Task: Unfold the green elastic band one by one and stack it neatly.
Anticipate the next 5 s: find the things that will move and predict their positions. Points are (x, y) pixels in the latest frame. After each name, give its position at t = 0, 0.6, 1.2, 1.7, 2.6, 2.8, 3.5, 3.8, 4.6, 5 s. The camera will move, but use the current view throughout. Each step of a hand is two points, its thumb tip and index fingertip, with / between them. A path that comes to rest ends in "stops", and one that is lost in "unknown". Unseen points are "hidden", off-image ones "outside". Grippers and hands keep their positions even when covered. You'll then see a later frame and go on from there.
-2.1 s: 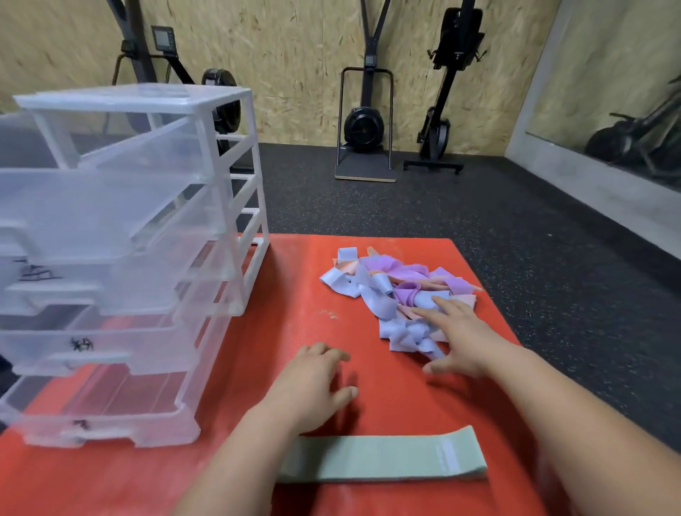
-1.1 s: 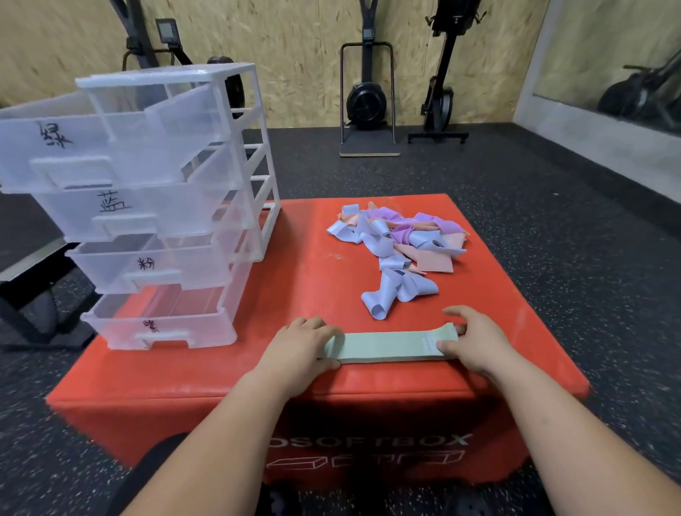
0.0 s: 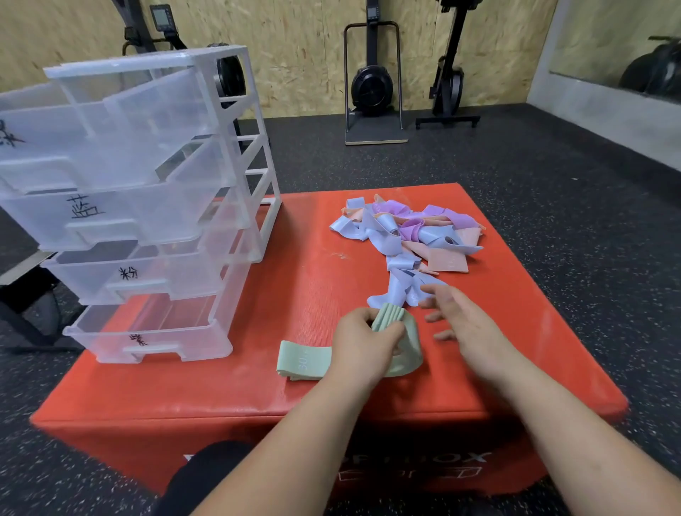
stack of green elastic bands: (396, 356) (320, 343) (302, 359) (320, 356) (328, 357) (321, 355) (288, 276) (284, 257) (277, 236) (282, 257)
left hand: (396, 329)/(396, 332) (276, 323)/(286, 325) (253, 358)/(238, 352) (311, 380)/(309, 337) (315, 378)/(311, 346) (315, 381)/(314, 339) (288, 273)/(279, 266) (276, 270)/(262, 253) (280, 245)/(249, 232) (278, 259)/(257, 246)
right hand: (435, 290)/(418, 290) (338, 372)/(331, 311) (320, 380)/(318, 331) (329, 374)/(317, 315) (333, 350)/(344, 324) (330, 357)/(337, 326) (296, 248)/(284, 218) (294, 244)/(290, 222) (283, 225)/(269, 201) (290, 242)/(284, 227)

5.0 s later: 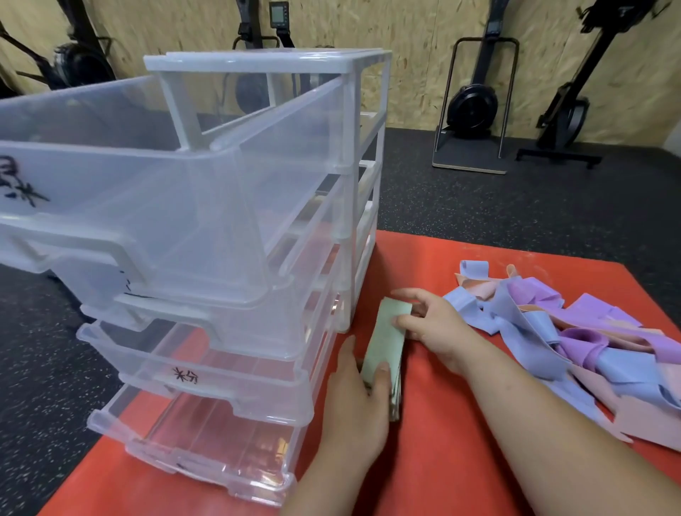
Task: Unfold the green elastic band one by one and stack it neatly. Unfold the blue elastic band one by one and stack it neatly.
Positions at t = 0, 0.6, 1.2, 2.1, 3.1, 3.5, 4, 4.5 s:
stack of green elastic bands: (385, 349) (390, 340) (392, 335) (397, 358) stops
blue elastic band: (577, 506) (577, 506) (577, 506) outside (608, 506) outside (596, 508) (625, 479)
left hand: (386, 362)/(355, 326) (406, 389)/(389, 357) (415, 393)/(393, 356) outside/(564, 503) (480, 457)/(471, 447) (518, 512)/(535, 473) (539, 496)/(521, 497) (497, 423)/(498, 424)
right hand: (395, 323)/(390, 298) (393, 312)/(388, 295) (403, 328)/(401, 298) outside/(618, 509) outside/(680, 488) outside/(600, 494) outside/(608, 471) outside

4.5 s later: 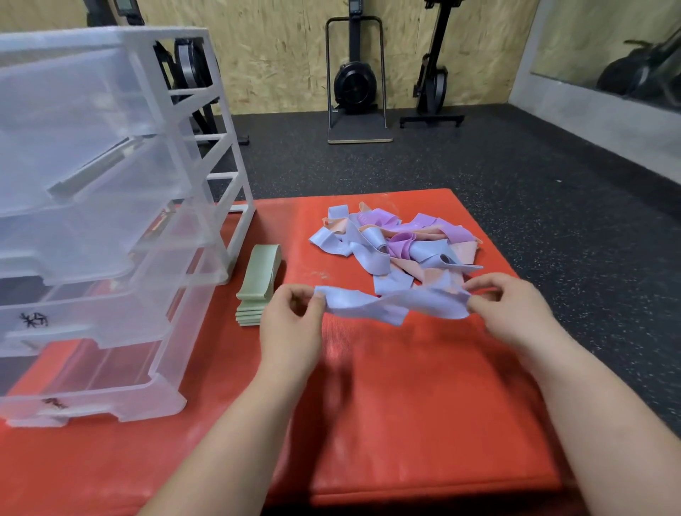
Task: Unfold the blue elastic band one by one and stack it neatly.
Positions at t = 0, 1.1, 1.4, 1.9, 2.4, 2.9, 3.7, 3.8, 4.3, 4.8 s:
blue elastic band: (392, 303) (383, 337) (387, 317) (389, 346) (386, 343) (391, 315) (379, 338) (384, 333) (393, 348) (390, 345)
left hand: (318, 297)/(317, 297) (313, 313)/(319, 313) (305, 312)/(308, 308) (311, 335)/(320, 311) (310, 323)/(315, 323) (297, 305)/(303, 304) (310, 339)/(311, 317) (303, 341)/(307, 317) (301, 339)/(308, 315) (298, 333)/(301, 317)
right hand: (468, 302)/(463, 287) (455, 318)/(450, 325) (476, 299)/(467, 300) (465, 335)/(447, 321) (450, 298)/(449, 292) (464, 299)/(467, 320) (432, 381)/(434, 362) (449, 341)/(452, 333) (471, 350)/(459, 314) (475, 342)/(467, 322)

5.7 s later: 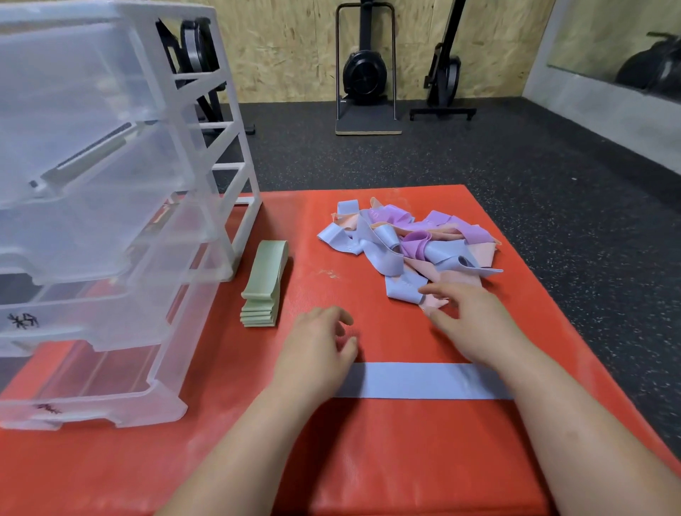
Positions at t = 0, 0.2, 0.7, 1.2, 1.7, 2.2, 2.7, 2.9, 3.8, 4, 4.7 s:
blue elastic band: (405, 286) (405, 286) (430, 235) (422, 283) (394, 325) (386, 304) (404, 320) (401, 356) (400, 387) (399, 393) (402, 392)
left hand: (353, 336)/(354, 322) (357, 334)/(358, 321) (355, 327)/(355, 312) (374, 323)/(370, 298) (366, 306)/(372, 301) (332, 284)/(342, 292) (295, 306)/(295, 314) (298, 333)/(295, 339) (315, 402)/(320, 356) (313, 411)/(317, 362) (344, 362)/(340, 329)
right hand: (426, 310)/(418, 290) (407, 310)/(406, 290) (449, 250)/(451, 236) (437, 285)/(432, 257) (402, 324)/(390, 292) (418, 327)/(420, 312) (487, 326)/(488, 312) (495, 349)/(495, 329) (502, 410)/(477, 365) (506, 418)/(481, 376) (425, 336)/(421, 308)

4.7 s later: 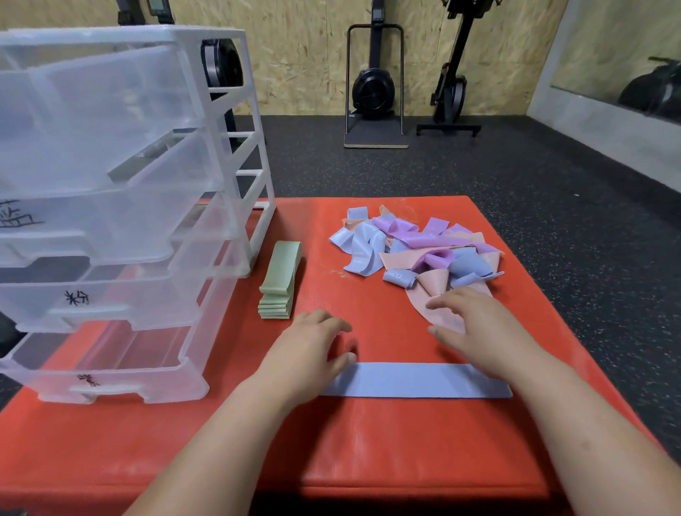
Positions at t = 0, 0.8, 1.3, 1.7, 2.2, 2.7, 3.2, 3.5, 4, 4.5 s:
blue elastic band: (400, 278) (413, 229) (396, 285) (390, 301) (382, 305) (381, 295) (408, 315) (413, 352) (406, 386) (408, 386)
left hand: (354, 351)/(351, 322) (362, 330)/(360, 310) (378, 306)/(373, 281) (379, 298)/(383, 292) (369, 307)/(373, 280) (340, 268)/(345, 270) (309, 290)/(310, 295) (316, 334)/(308, 338) (314, 361)/(312, 351) (323, 399)/(333, 355)
right hand: (430, 329)/(426, 304) (423, 250)/(421, 235) (415, 300)/(407, 284) (412, 313)/(399, 289) (390, 322)/(385, 299) (405, 330)/(408, 313) (473, 325)/(472, 304) (489, 343)/(505, 343) (478, 373)/(495, 366) (492, 407)/(470, 364)

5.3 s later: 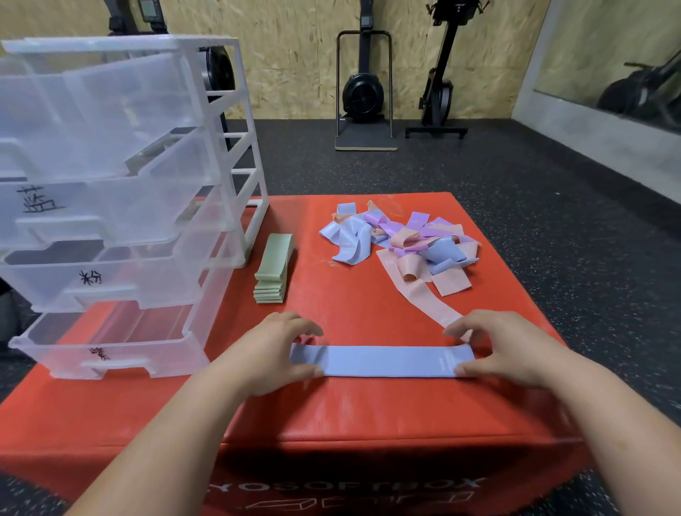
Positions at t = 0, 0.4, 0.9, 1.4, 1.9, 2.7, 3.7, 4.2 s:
blue elastic band: (444, 253) (444, 253) (442, 250) (480, 296) (420, 309) (409, 317) (385, 345) (386, 359)
left hand: (323, 370)/(323, 330) (373, 335)/(373, 309) (379, 312)/(383, 296) (388, 309)/(392, 297) (405, 271)/(413, 273) (379, 282)/(382, 280) (299, 334)/(295, 321) (301, 354)/(301, 335)
right hand: (458, 373)/(447, 338) (445, 287)/(457, 263) (447, 262)/(458, 249) (486, 253)/(489, 232) (414, 305)/(404, 275) (411, 320)/(411, 313) (478, 336)/(480, 315) (474, 360)/(468, 338)

